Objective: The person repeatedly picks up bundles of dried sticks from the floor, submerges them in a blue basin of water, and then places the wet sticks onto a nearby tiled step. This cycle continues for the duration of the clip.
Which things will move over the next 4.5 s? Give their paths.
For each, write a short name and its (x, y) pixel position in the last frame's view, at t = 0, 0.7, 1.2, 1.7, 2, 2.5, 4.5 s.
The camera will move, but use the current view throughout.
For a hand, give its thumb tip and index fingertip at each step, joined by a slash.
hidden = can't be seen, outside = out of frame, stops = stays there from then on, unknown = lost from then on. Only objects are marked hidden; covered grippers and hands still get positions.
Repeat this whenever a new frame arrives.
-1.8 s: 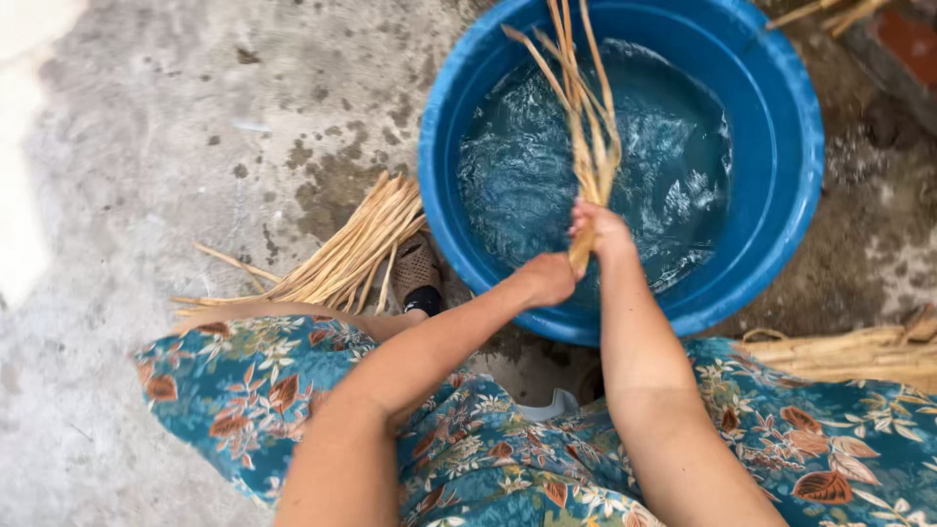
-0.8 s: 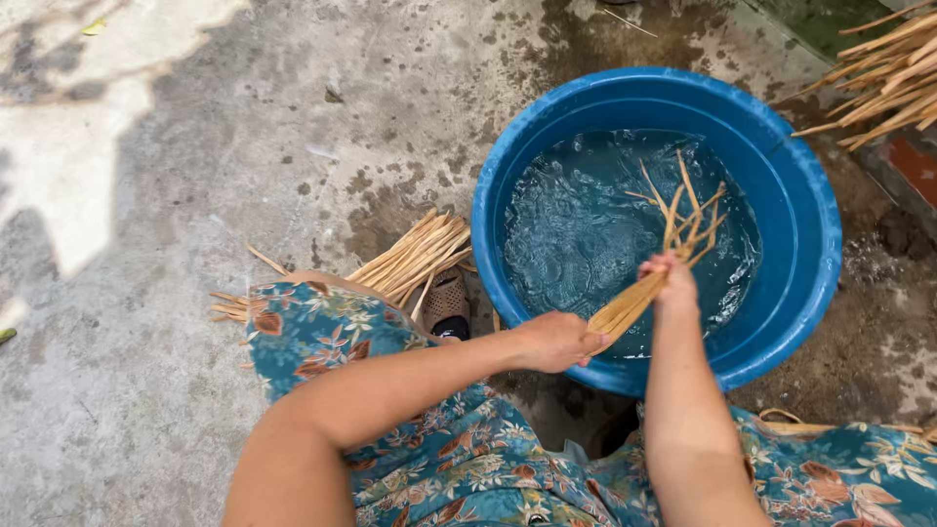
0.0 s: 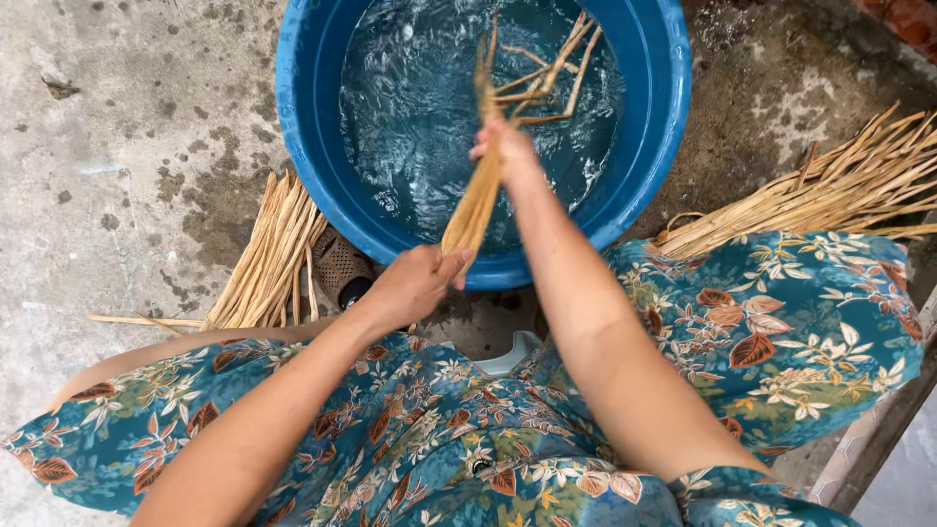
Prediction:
bundle of dried stalks: (495, 124) (435, 108) (486, 123) (508, 108) (516, 106) (511, 83) hidden
left hand: (458, 251)/(446, 287) (436, 236)/(429, 270) (408, 170)/(393, 174) (446, 191)/(437, 194) (473, 211)/(470, 205) (456, 198)/(460, 198) (407, 99)/(417, 104)
right hand: (488, 104)/(483, 111) (413, 155)/(413, 157) (540, 128)/(564, 129) (441, 170)/(439, 186) (441, 167)/(437, 182) (507, 154)/(515, 163) unknown

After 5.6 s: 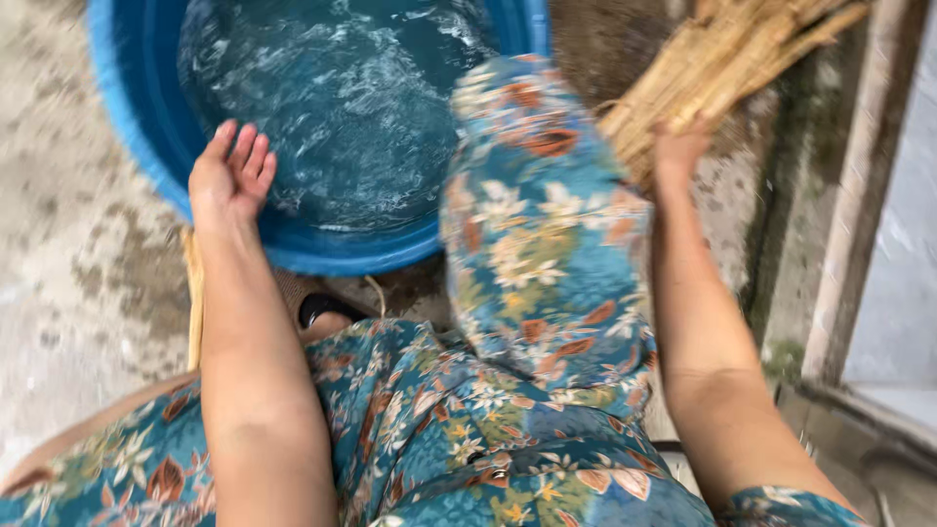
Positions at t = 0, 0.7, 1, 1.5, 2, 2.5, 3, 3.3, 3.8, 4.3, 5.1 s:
bundle of dried stalks: hidden hidden hidden (213, 311) (175, 306) (203, 323) (138, 269) (13, 218) (181, 65) (305, 84) (259, 51)
left hand: (220, 130)/(229, 122) (192, 277)/(183, 287) (272, 305)/(214, 301) (212, 282)/(197, 285) (176, 281)/(168, 278) (235, 293)/(214, 296) (143, 260)/(144, 259) (45, 232)/(46, 228) (150, 101)/(155, 78) (273, 175)/(249, 164) (363, 140)/(372, 150)
right hand: (658, 113)/(697, 99) (276, 74)/(268, 35) (321, 66)/(294, 26) (390, 63)/(362, 24) (454, 49)/(432, 2) (489, 89)/(471, 43) (470, 93)/(451, 43) (467, 92)/(443, 44) (496, 48)/outside (435, 52)/(427, 23) (361, 135)/(376, 130)

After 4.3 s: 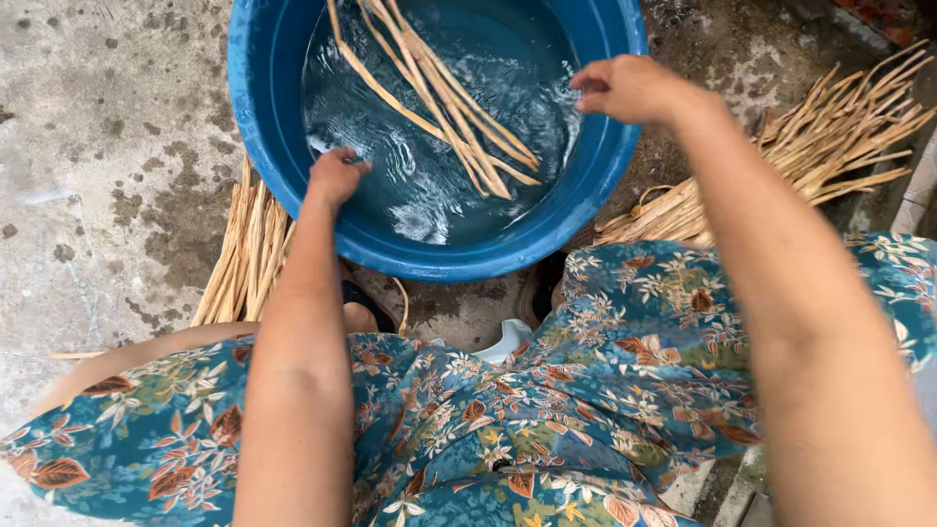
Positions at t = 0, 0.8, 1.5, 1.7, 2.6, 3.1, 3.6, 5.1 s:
bundle of dried stalks: (432, 95) (401, 55) (401, 50) (431, 93) (406, 129) (446, 118) (504, 169) (423, 111)
left hand: (374, 166)/(352, 149) (464, 159)/(463, 170) (469, 183)/(476, 192) (512, 186)/(509, 181) (408, 205)/(417, 241) (399, 211)/(417, 223) (463, 240)/(460, 271) (445, 189)/(446, 216)
right hand: (580, 109)/(577, 82) (464, 154)/(474, 153) (463, 153)/(481, 160) (463, 157)/(489, 155) (369, 171)/(366, 175) (557, 84)/(509, 90) (534, 93)/(522, 93) (420, 167)/(422, 175)

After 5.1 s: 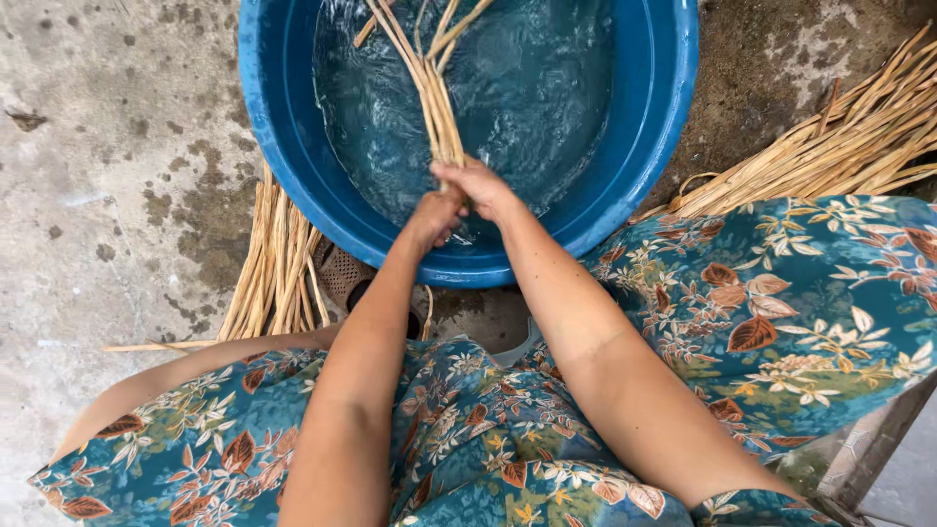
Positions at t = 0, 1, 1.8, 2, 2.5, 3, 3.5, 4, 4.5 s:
bundle of dried stalks: (435, 102) (422, 137) (440, 138) (511, 180) (408, 120) (433, 109) (480, 143) (393, 131) (446, 145)
left hand: (461, 185)/(462, 213) (446, 237)/(446, 266) (455, 239)/(453, 267) (443, 286)/(441, 310) (416, 223)/(421, 246) (347, 234)/(367, 247) (460, 261)/(459, 283) (429, 233)/(433, 247) (363, 268)/(377, 281)
right hand: (433, 165)/(436, 172) (410, 143)/(405, 147) (418, 141)/(415, 151) (550, 77)/(534, 81) (373, 163)/(369, 157) (610, 71)/(567, 89) (466, 107)/(460, 118) (380, 181)/(382, 175) (620, 67)/(587, 82)

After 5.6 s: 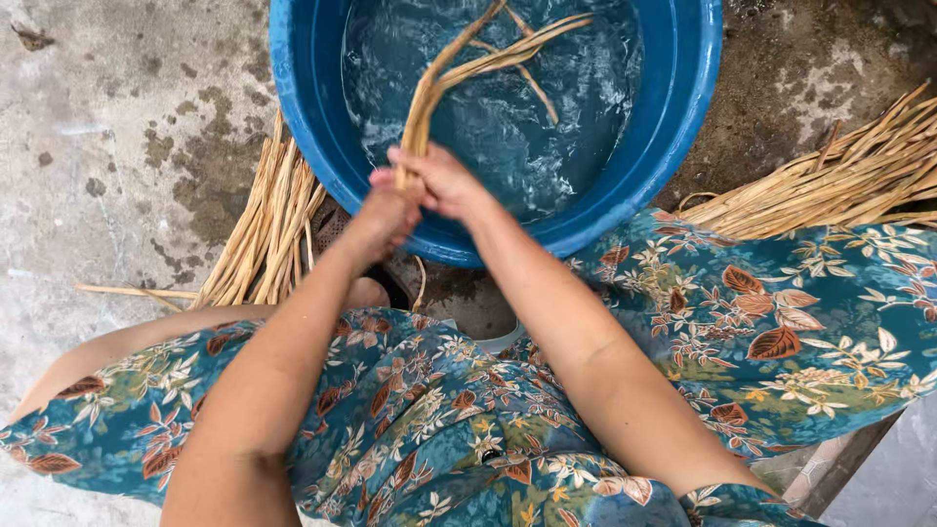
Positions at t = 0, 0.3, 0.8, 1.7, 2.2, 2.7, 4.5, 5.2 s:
bundle of dried stalks: (429, 88) (534, 149) (426, 62) (434, 88) (440, 84) (483, 52) outside (763, 260)
left hand: (421, 185)/(424, 199) (490, 260)/(483, 287) (427, 154)/(420, 153) (465, 148)/(471, 150) (481, 169)/(484, 173) (463, 144)/(458, 155) (371, 100)/(385, 106) (390, 114)/(397, 118)
right hand: (393, 146)/(397, 148) (551, 74)/(546, 81) (447, 158)/(448, 142) (487, 111)/(482, 112) (445, 145)/(445, 164) (506, 135)/(502, 143) outside (684, 285)/(701, 288)

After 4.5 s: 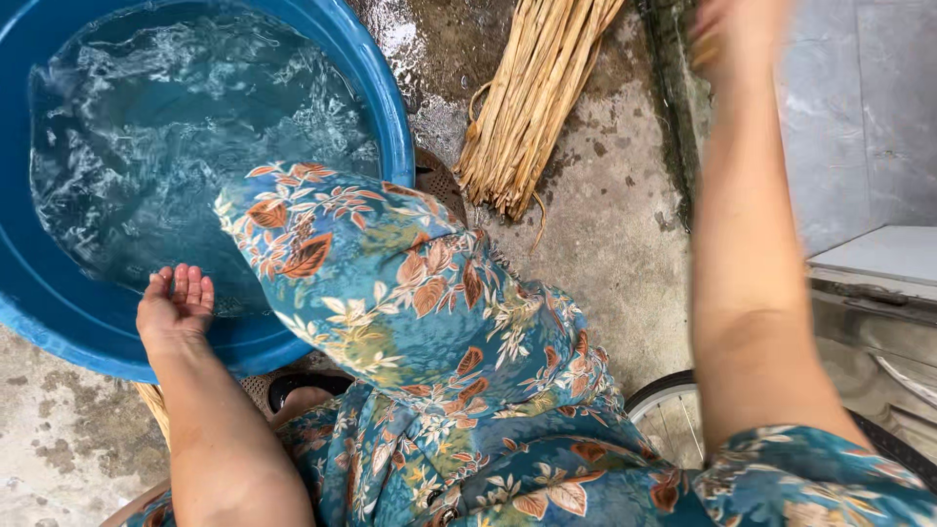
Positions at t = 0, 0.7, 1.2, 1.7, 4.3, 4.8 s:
bundle of dried stalks: (707, 51) (551, 95) hidden hidden hidden hidden
left hand: (148, 270)/(166, 263) (178, 263)/(190, 259) (171, 252)/(180, 244) outside unknown
right hand: outside (519, 167)/(535, 157) (536, 77)/(537, 63) (261, 98)/(230, 74) (150, 193)/(176, 199) (99, 28)/(124, 50)

